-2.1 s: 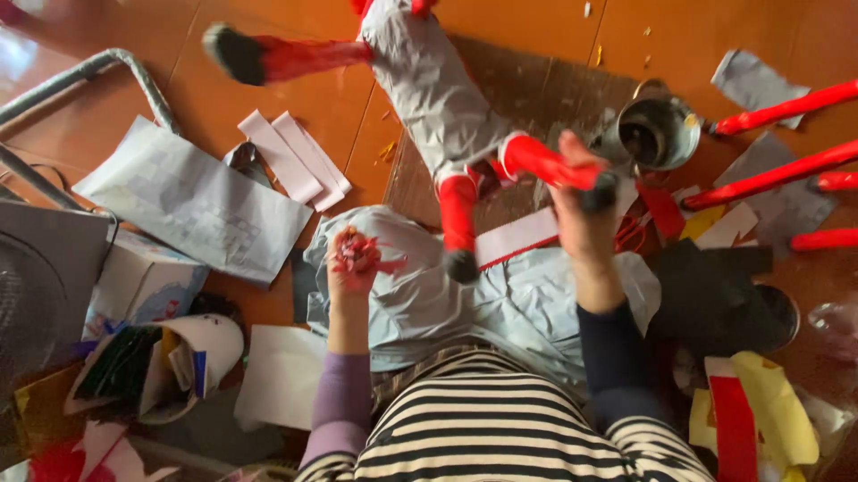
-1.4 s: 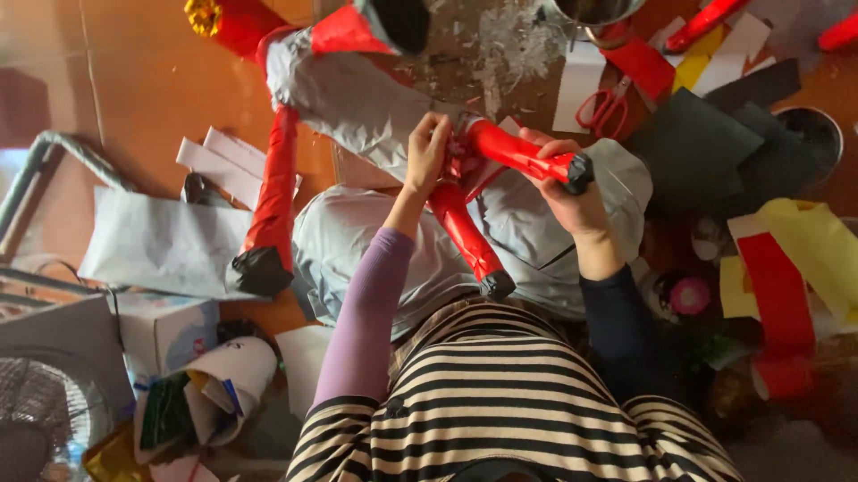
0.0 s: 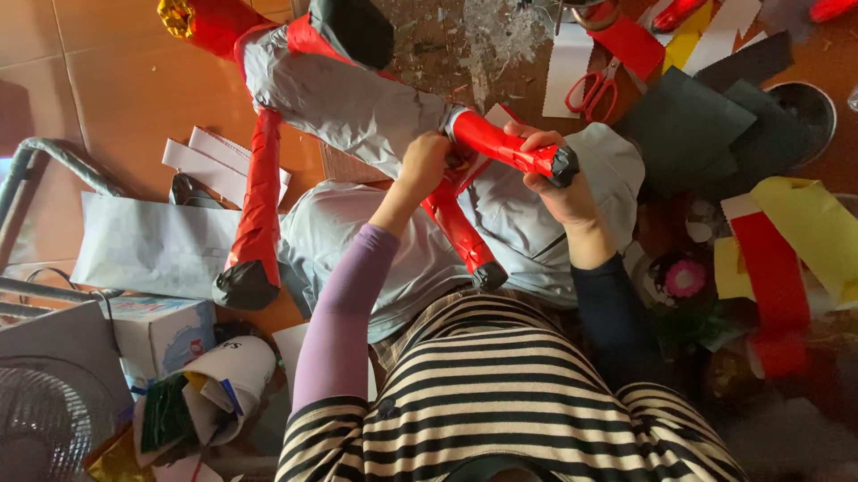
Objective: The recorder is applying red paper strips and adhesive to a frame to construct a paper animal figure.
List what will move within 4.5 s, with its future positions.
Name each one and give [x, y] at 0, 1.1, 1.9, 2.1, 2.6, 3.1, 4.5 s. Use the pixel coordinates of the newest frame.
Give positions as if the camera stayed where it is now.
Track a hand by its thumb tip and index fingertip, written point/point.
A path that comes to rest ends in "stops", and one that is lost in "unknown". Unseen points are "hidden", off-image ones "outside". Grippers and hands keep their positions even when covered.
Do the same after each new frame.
red and grey paper animal figure: [349, 104] [340, 97] [343, 97] [345, 100] [358, 155] [390, 165] [391, 171]
left hand: [450, 159]/[453, 154] [423, 142]/[439, 100] [428, 164]/[437, 151] [365, 159]/[358, 133] [325, 187]/[310, 168] [219, 181]/[221, 180] [231, 138]/[232, 141]
right hand: [530, 184]/[526, 149] [523, 185]/[522, 146] [522, 180]/[522, 144] [520, 174]/[521, 133] [567, 139]/[561, 115] [589, 138]/[575, 97] [583, 144]/[567, 108]

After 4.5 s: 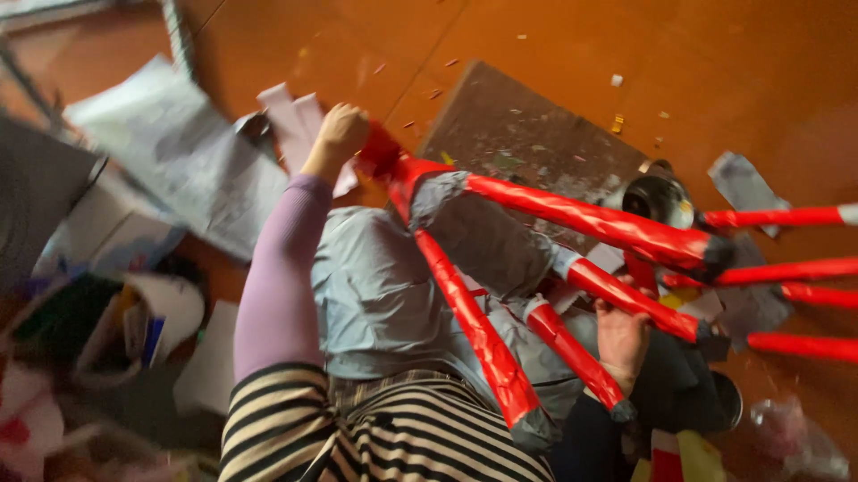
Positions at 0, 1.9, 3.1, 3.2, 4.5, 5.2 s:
red and grey paper animal figure: [480, 238] [531, 271] [532, 263] [501, 246] [483, 251] [477, 245]
right hand: [647, 315]/[643, 285] [615, 305]/[619, 281] [626, 303]/[630, 283] [627, 303]/[631, 282] [660, 331]/[655, 295] [655, 326]/[651, 292]

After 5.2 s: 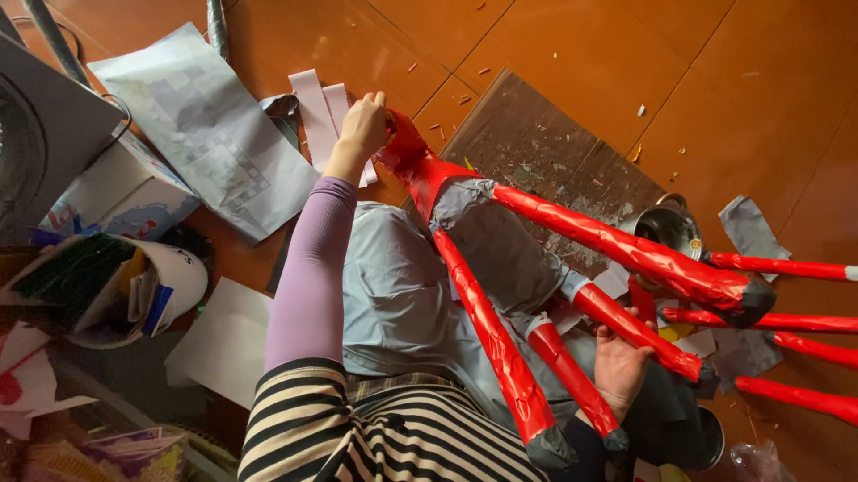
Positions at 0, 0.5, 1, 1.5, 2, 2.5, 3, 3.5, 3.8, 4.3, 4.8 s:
red and grey paper animal figure: [496, 248] [494, 240] [495, 243] [488, 239] [489, 238] [520, 224] [634, 118] [587, 127] stops
stack of red and white paper strips: [477, 290] [477, 290] [477, 290] [477, 290] [477, 290] [477, 290] [477, 290] [516, 320] [518, 308] [531, 313] [531, 307]
left hand: [378, 117]/[379, 104] [383, 109]/[378, 103] [384, 117]/[387, 116] [368, 110]/[370, 107] [383, 128]/[378, 120] [477, 287]/[495, 237] [456, 185]/[432, 155] [469, 304]/[472, 300] [473, 301]/[475, 299] [471, 299]/[476, 284] [476, 276]/[474, 270]
right hand: [653, 352]/[651, 319] [649, 347]/[648, 314] [650, 345]/[647, 312] [651, 343]/[648, 311] [648, 341]/[647, 310] [673, 329]/[678, 289] [577, 215]/[616, 188] [530, 311]/[532, 303] [589, 333]/[589, 339] [567, 332]/[570, 325] [575, 310]/[572, 311]

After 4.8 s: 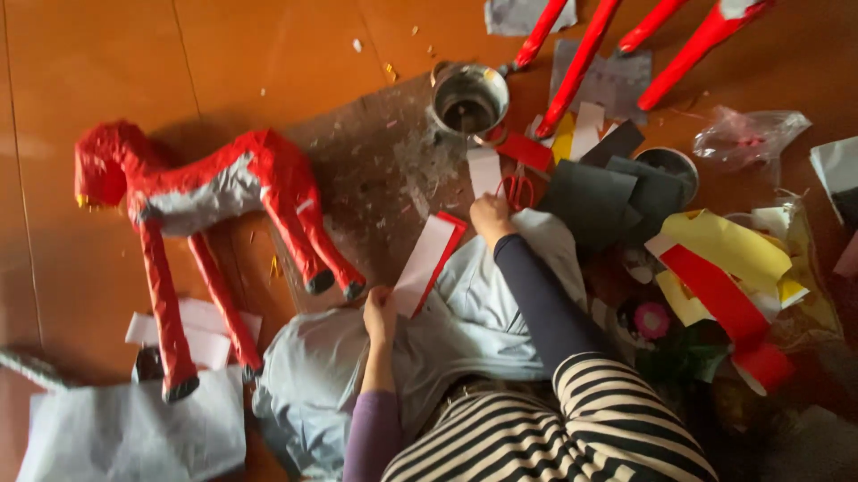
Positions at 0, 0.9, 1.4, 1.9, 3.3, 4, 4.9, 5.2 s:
red paper strip with white back: [422, 264] [404, 261] [405, 264] [417, 281] [418, 253] stops
stack of red and white paper strips: [429, 265] [443, 241] stops
glue brush: [464, 123] [464, 123] [464, 123] [464, 123] [478, 116] [416, 253] [435, 293] [454, 269]
left hand: [391, 289]/[387, 285] [389, 276]/[401, 275] [393, 275]/[402, 269] [426, 290]/[406, 255] [416, 276]/[417, 265] [424, 259]/[428, 253] [426, 261]/[428, 264] [419, 264]/[425, 261]
right hand: [478, 209]/[480, 210] [405, 309]/[409, 302] [408, 282]/[408, 277] [430, 284]/[430, 283] [504, 139]/[497, 143] [457, 260]/[440, 251] [475, 305]/[469, 297] [494, 288]/[486, 275]

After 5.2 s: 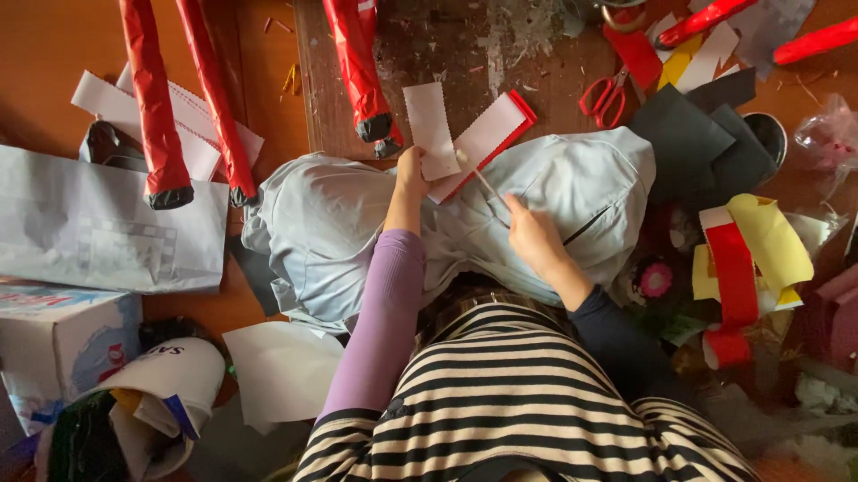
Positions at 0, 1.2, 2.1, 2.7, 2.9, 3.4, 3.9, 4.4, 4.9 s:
red and grey paper animal figure: [241, 20] [241, 20] [241, 20] [241, 20] [241, 20] [241, 20] [241, 20] [241, 20] outside
red paper strip with white back: [430, 130] [430, 127] [425, 115] [441, 125] [447, 119] [447, 115] [461, 125] [520, 151] [517, 162]
glue brush: [483, 179] [440, 141] [482, 170] [486, 163] [565, 76] [714, 2] stops
left hand: [424, 148]/[429, 147] [424, 149]/[427, 150] [415, 130]/[421, 131] [422, 130]/[437, 128] [428, 126]/[440, 123] [427, 122]/[428, 119] [420, 125]/[433, 123] [348, 35]/outside [280, 50]/[235, 13]
right hand: [512, 215]/[507, 197] [461, 169]/[445, 146] [504, 198]/[500, 187] [513, 206]/[510, 187] [569, 140]/[570, 127] [507, 133]/[508, 117] [498, 172]/[493, 165] [507, 188]/[511, 187] [517, 191]/[518, 189]

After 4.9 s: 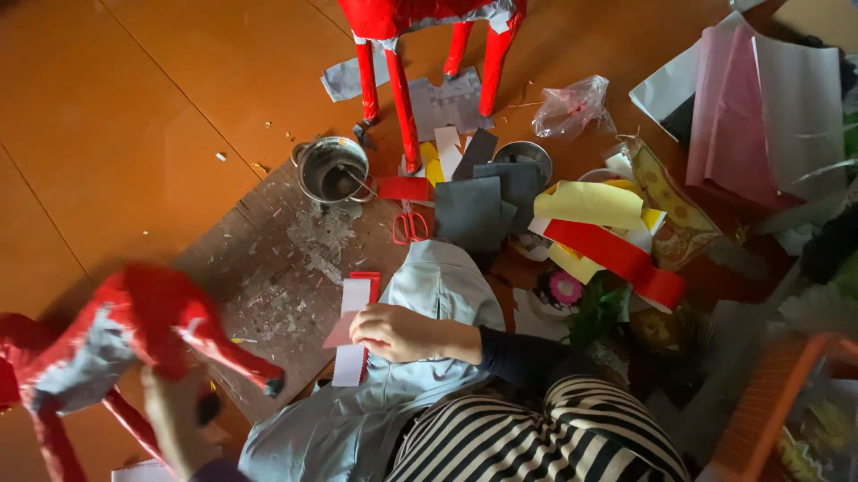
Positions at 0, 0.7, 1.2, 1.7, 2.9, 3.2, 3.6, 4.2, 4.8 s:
red and grey paper animal figure: [94, 345] [97, 229] [168, 253] [197, 241] [212, 242] [211, 243] [216, 247] [220, 236] [233, 231]
red paper strip with white back: [343, 329] [345, 353] [379, 412] [338, 371] [253, 259] [254, 259] [262, 274] [264, 267] [272, 268]
left hand: [205, 363]/[167, 366] [208, 360]/[175, 343] [285, 370]/[248, 352] [315, 360]/[275, 342] [247, 274]/[207, 249] [248, 276]/[207, 252] [255, 277]/[195, 263] [272, 281]/[181, 294] [276, 281]/[193, 288]
right hand: [361, 344]/[359, 343] [364, 387]/[358, 385] [350, 407]/[345, 403] [307, 355]/[305, 349] [240, 217]/[251, 210] [240, 218]/[250, 208] [273, 247]/[236, 221] [285, 307]/[260, 302] [309, 287]/[286, 276]

